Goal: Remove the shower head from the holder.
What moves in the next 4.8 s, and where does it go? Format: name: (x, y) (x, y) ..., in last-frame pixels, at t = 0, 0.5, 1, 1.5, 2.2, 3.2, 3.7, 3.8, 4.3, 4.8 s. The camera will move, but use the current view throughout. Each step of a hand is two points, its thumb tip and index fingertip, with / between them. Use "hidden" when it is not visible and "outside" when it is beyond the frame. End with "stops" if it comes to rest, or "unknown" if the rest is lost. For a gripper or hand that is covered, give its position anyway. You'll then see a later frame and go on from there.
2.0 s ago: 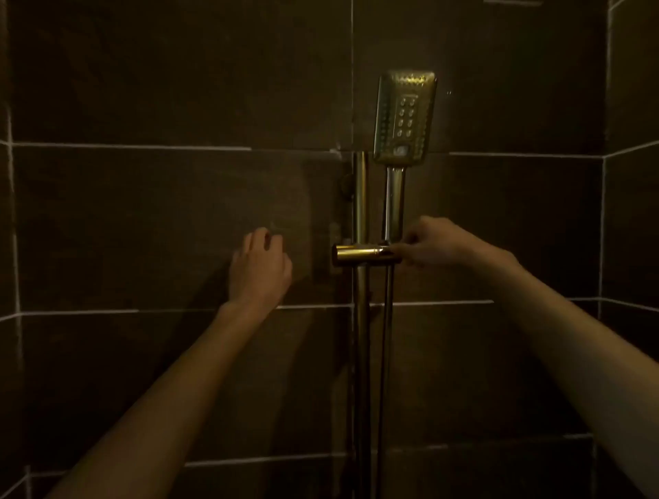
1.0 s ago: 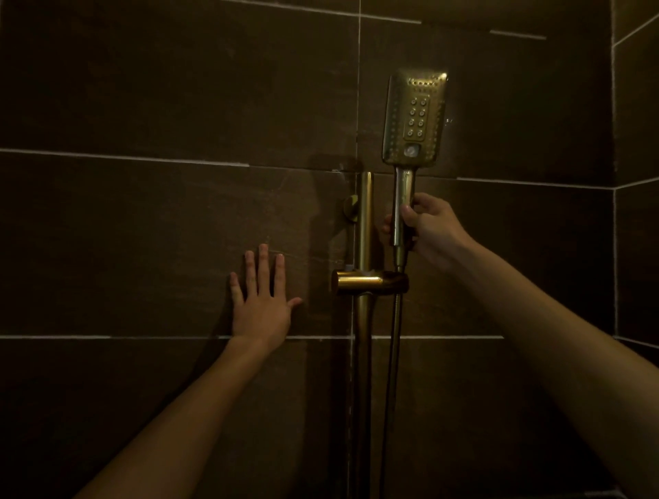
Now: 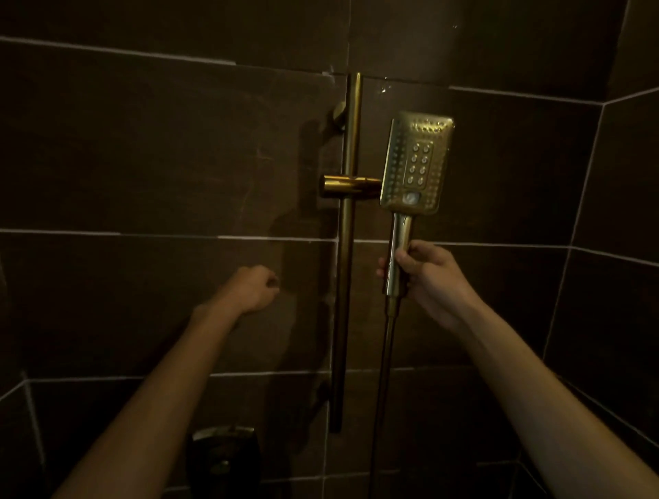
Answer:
gold handheld shower head: (410, 202) (363, 328) (358, 392) (360, 389) (351, 391) (403, 394) (388, 396) (388, 392) (386, 402) (404, 397)
metal shower hose: (383, 396) outside outside outside outside outside outside outside outside outside
left hand: (276, 288)/(276, 281) (338, 459)/(344, 445) outside outside outside outside outside outside outside outside
right hand: (400, 254)/(390, 248) (352, 383)/(345, 375) (339, 451)/(332, 448) (340, 445)/(320, 441) (342, 449)/(329, 424) (348, 435)/(348, 411) (368, 443)/(363, 419) (360, 442)/(363, 415) (354, 443)/(354, 438) (350, 435)/(358, 411)

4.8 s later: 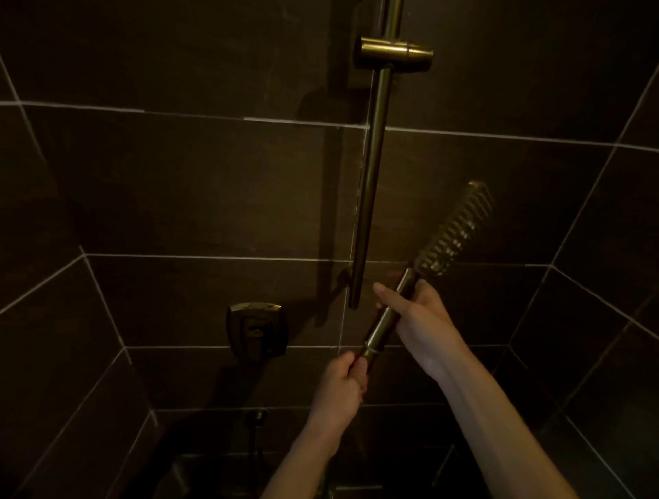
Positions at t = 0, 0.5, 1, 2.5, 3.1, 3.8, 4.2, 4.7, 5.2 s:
gold handheld shower head: (428, 259) (422, 260) (410, 255) (407, 250) (426, 252) (432, 252) (420, 240) stops
metal shower hose: (336, 458) (337, 459) (342, 460) (341, 456) (341, 457) (335, 452) (341, 448) stops
left hand: (361, 361)/(373, 359) (361, 360)/(377, 358) (365, 366)/(368, 358) (365, 361)/(375, 354) (365, 359)/(378, 354) (364, 352)/(379, 353) (371, 349)/(384, 347) (376, 349)/(387, 345) (369, 351)/(382, 347)
right hand: (377, 289)/(383, 275) (390, 297)/(388, 286) (381, 293)/(376, 283) (379, 283)/(376, 276) (377, 278)/(381, 267) (394, 281)/(388, 278) (390, 269)/(387, 261) (393, 273)/(393, 268) (392, 286)/(389, 264)

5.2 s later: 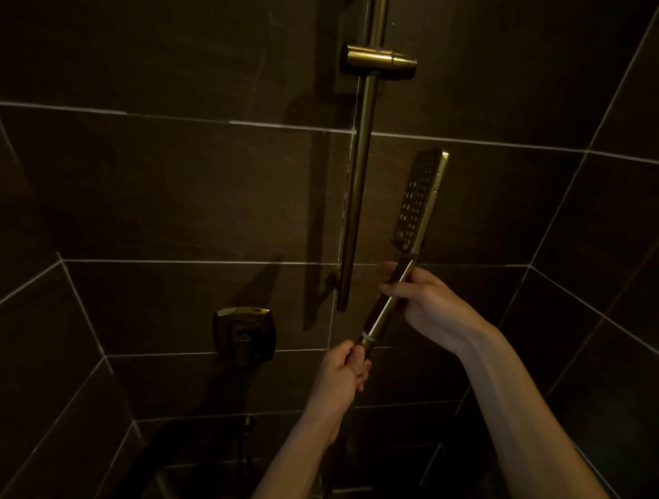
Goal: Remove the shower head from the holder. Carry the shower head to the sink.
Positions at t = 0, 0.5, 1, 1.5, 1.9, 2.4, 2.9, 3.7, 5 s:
gold handheld shower head: (410, 240) (422, 236) (421, 238) (415, 237) (397, 232) (396, 238) (407, 231) (465, 214) (534, 197)
metal shower hose: (335, 448) (326, 445) (331, 431) (330, 427) (334, 430) (335, 437) (338, 428) (350, 403) (398, 302)
left hand: (358, 353)/(371, 349) (352, 343)/(359, 337) (350, 340)/(361, 337) (348, 335)/(357, 328) (357, 341)/(370, 337) (358, 351)/(370, 350) (357, 344)/(370, 345) (382, 315)/(396, 316) (440, 203)/(442, 191)
right hand: (380, 288)/(377, 266) (387, 285)/(383, 259) (377, 261)/(377, 250) (382, 268)/(375, 258) (369, 259)/(373, 253) (374, 273)/(368, 263) (384, 281)/(377, 257) (425, 250)/(418, 231) (502, 231)/(499, 217)

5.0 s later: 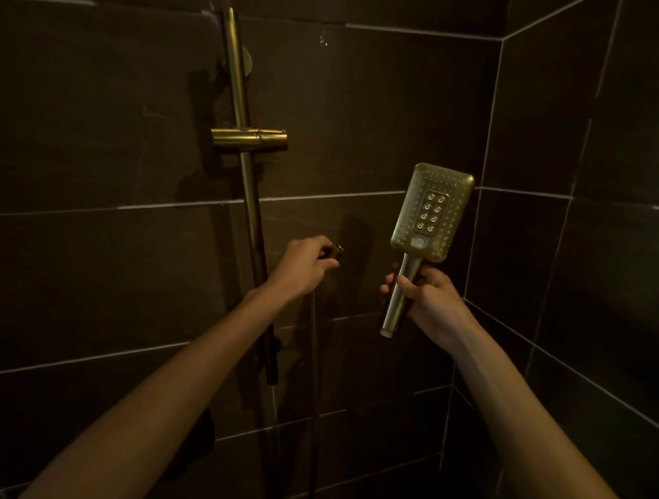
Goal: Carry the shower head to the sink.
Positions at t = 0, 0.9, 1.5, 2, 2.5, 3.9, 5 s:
gold handheld shower head: (419, 244) (396, 200) (393, 197) (389, 204) (371, 226) outside hidden
metal shower hose: (314, 370) (292, 262) (287, 268) (286, 289) (286, 289) hidden hidden
left hand: (335, 261)/(338, 247) (299, 118)/(294, 99) (290, 118)/(285, 117) (288, 134)/(279, 130) (259, 208)/(266, 207) unknown
right hand: (397, 281)/(394, 266) (382, 233)/(377, 224) (382, 231)/(375, 222) (379, 239)/(371, 227) (363, 255)/(352, 251) unknown

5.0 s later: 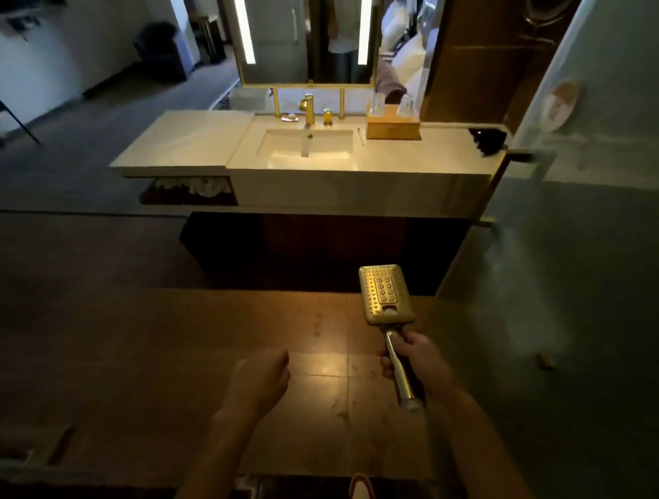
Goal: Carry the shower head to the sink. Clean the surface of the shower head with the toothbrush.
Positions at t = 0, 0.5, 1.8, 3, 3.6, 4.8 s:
gold handheld shower head: (390, 317) (338, 205) (300, 102) (283, 113) (279, 109) (279, 121)
thin pale toothbrush: (360, 136) (360, 136) (360, 136) (357, 129) (349, 130) (298, 117)
left hand: (285, 360)/(286, 362) (263, 235)/(264, 237) (293, 115)/(298, 118) (281, 126)/(285, 125) (277, 115)/(282, 121) (272, 125)/(269, 132)
right hand: (390, 337)/(381, 339) (340, 214)/(334, 220) (299, 109)/(297, 110) (355, 128)/(357, 131) (347, 128)/(349, 129) (296, 109)/(299, 119)

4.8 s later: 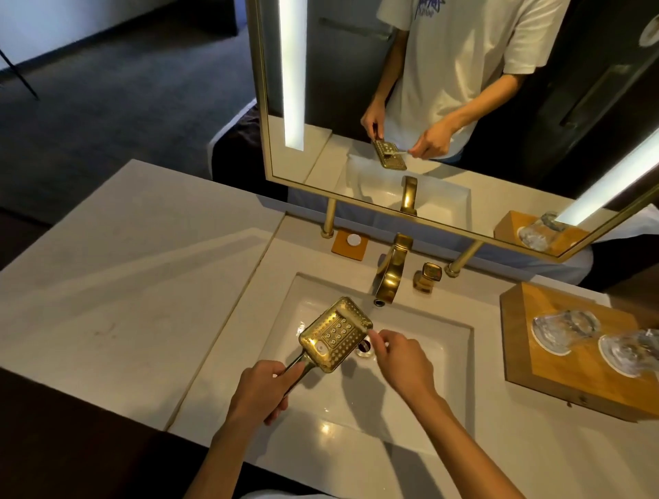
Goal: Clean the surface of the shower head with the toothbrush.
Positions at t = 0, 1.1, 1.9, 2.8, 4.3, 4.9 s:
gold handheld shower head: (320, 348) (332, 359) (336, 364) (335, 356) (336, 347) (338, 347)
thin pale toothbrush: (369, 332) (363, 336) (377, 334) (383, 325) (365, 360) (387, 354)
left hand: (300, 361)/(287, 391) (314, 365)/(298, 390) (316, 370)/(302, 396) (315, 369)/(304, 396) (319, 361)/(306, 391) (325, 362)/(311, 391)
right hand: (370, 330)/(370, 350) (368, 330)/(376, 347) (384, 328)/(392, 349) (389, 322)/(393, 345) (378, 366)/(384, 389) (397, 359)/(398, 383)

